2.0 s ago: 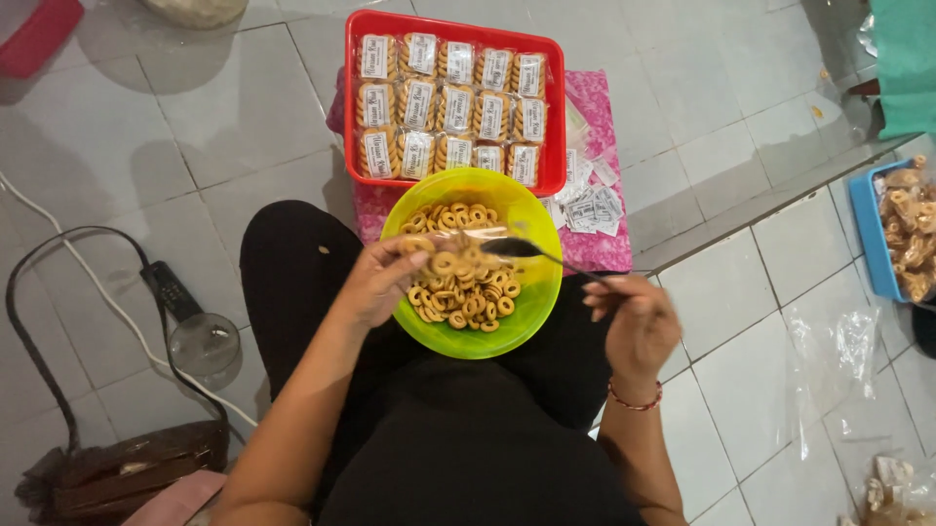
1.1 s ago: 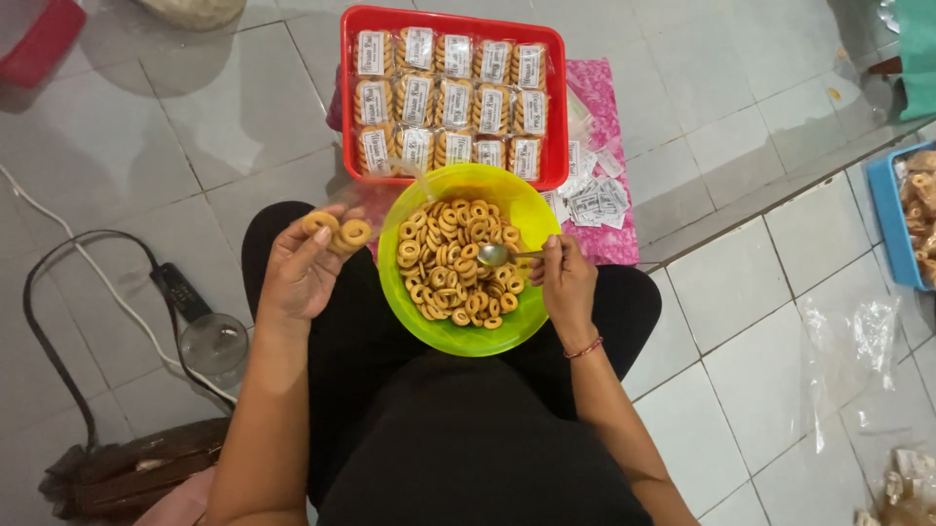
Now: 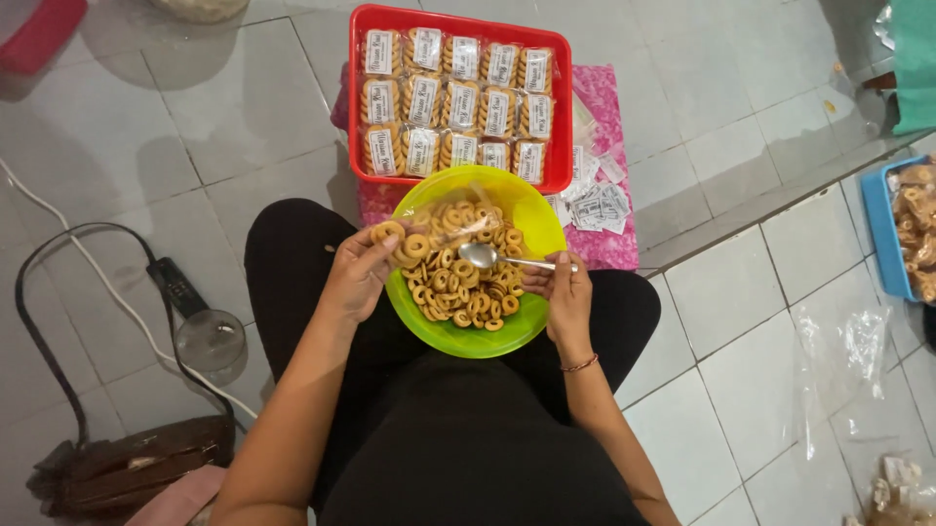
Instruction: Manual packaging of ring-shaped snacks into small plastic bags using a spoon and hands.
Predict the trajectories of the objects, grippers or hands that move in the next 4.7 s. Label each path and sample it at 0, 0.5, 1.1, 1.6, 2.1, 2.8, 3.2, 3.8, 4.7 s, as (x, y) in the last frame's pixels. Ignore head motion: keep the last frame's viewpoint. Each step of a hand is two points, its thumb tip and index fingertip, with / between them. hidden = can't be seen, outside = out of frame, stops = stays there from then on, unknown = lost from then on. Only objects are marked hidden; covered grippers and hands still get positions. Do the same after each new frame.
metal spoon: (510, 260) (511, 267) (583, 246) (521, 261) (518, 264) (523, 277) (523, 280) (522, 281) (545, 315)
small clear bag of ring snacks: (427, 231) (426, 232) (440, 240) (454, 259) (463, 273) (469, 276) (473, 274) (472, 277) (494, 248)
ring-shaped snack: hidden hidden (526, 221) (456, 245) hidden hidden hidden hidden hidden
left hand: (396, 236)/(403, 220) (394, 237)/(403, 220) (412, 241)/(418, 236) (431, 258)/(432, 257) (435, 268)/(437, 269) (439, 270)/(456, 251) (441, 280)/(450, 258) (444, 281)/(453, 253) (479, 272)/(469, 249)
right hand: (569, 256)/(551, 258) (553, 262)/(537, 267) (671, 262)/(643, 258) (575, 261)/(558, 265) (594, 313)/(575, 291) (583, 324)/(566, 303) (596, 320)/(574, 301) (594, 329)/(574, 304) (525, 273)/(544, 231)

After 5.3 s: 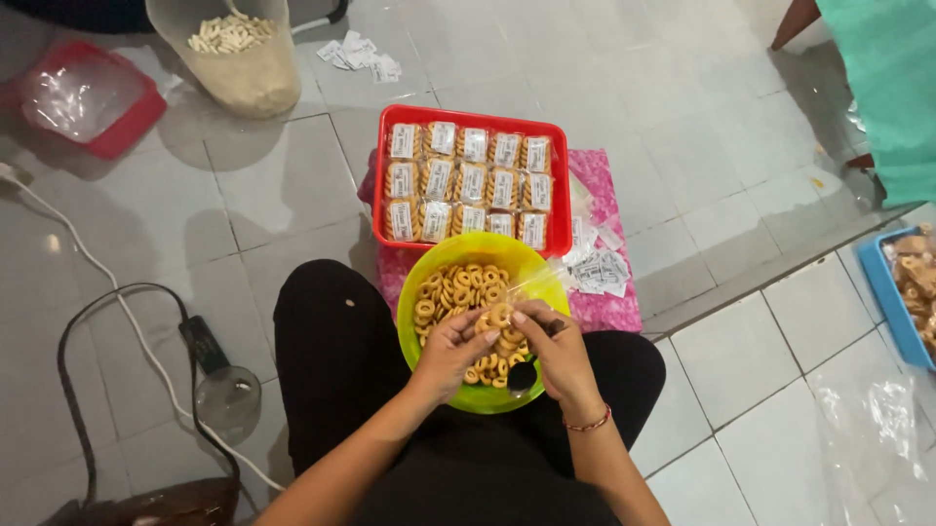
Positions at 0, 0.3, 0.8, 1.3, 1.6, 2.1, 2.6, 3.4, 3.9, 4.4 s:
metal spoon: (526, 368) (529, 365) (522, 367) (516, 366) (532, 330) (534, 319) (521, 330) (516, 338) (581, 300) (538, 300)
small clear bag of ring snacks: (506, 316) (509, 321) (503, 313) (493, 306) (478, 297) (434, 289) (435, 292) (444, 294) (452, 295) (462, 309)
ring-shaped snack: hidden hidden hidden hidden hidden hidden hidden hidden (531, 296) (495, 301)
left hand: (495, 336)/(490, 309) (504, 341)/(495, 315) (496, 324)/(490, 311) (486, 314)/(480, 301) (467, 308)/(457, 298) (414, 301)/(408, 290) (417, 301)/(411, 289) (428, 301)/(419, 291) (434, 306)/(426, 299) (450, 319)/(441, 303)
right hand: (509, 312)/(509, 310) (505, 316)/(511, 312) (523, 304)/(512, 304) (522, 301)/(514, 311) (579, 298)/(560, 299) (568, 303)/(557, 305) (552, 313)/(540, 316) (559, 314)/(542, 319) (661, 292)/(634, 288) (607, 287)/(581, 293)

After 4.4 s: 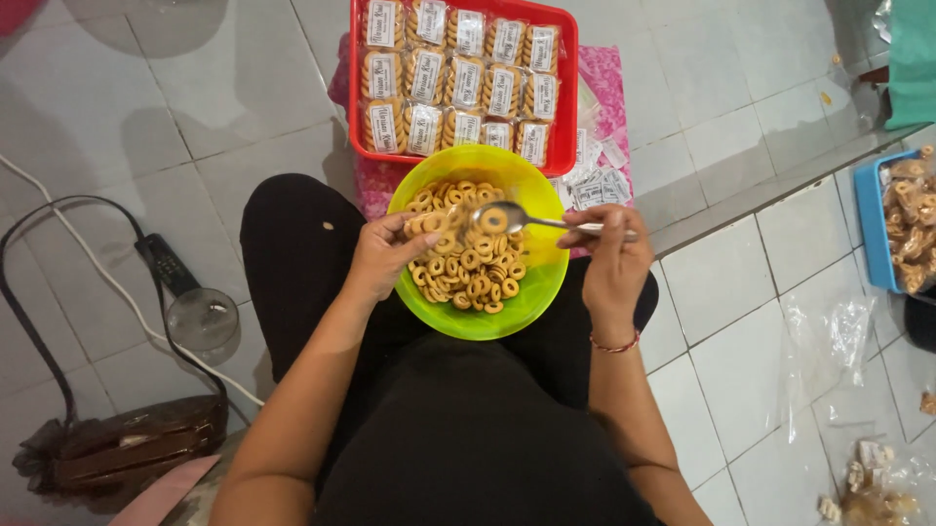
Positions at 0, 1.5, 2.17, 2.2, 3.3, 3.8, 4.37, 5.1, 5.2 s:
metal spoon: (544, 222) (520, 252) (508, 254) (509, 253) (561, 237) (527, 248) (548, 254) (501, 249) (499, 249)
small clear bag of ring snacks: (453, 226) (435, 209) (433, 210) (433, 210) (457, 235) (482, 264) (487, 271) (412, 207) (413, 206)
left hand: (440, 237)/(429, 218) (421, 225)/(412, 208) (420, 227)/(411, 210) (419, 228)/(411, 211) (449, 259)/(440, 235) (472, 293)/(474, 254) (480, 289)/(483, 267) (414, 215)/(407, 201) (414, 218)/(406, 202)
right hand: (627, 212)/(594, 216) (561, 238)/(547, 233) (552, 242)/(538, 238) (554, 241)/(538, 237) (639, 235)/(619, 224) (586, 270)/(571, 253) (643, 264)/(621, 254) (547, 241)/(533, 230) (539, 241)/(525, 232)

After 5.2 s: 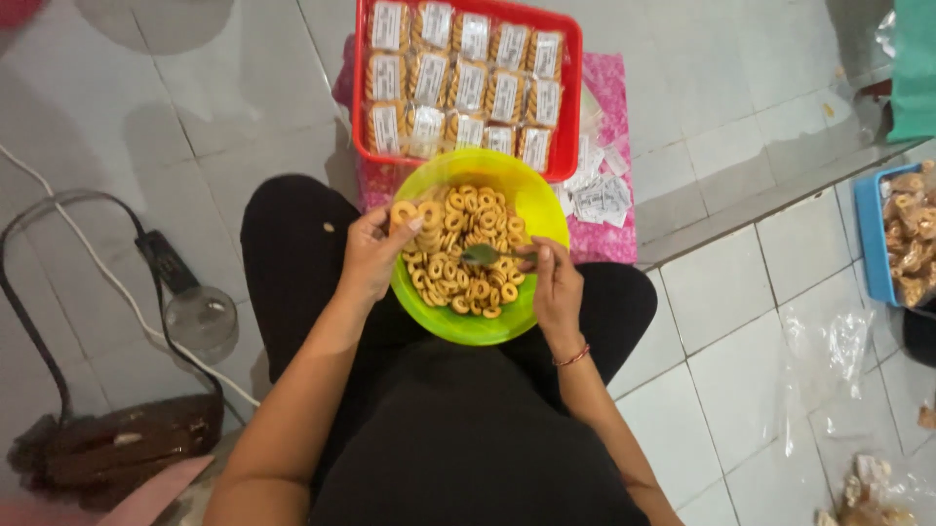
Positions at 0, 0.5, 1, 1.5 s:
right hand: (546, 249)/(532, 239) (549, 251)/(531, 243) (545, 250)/(528, 244) (543, 258)/(525, 259)

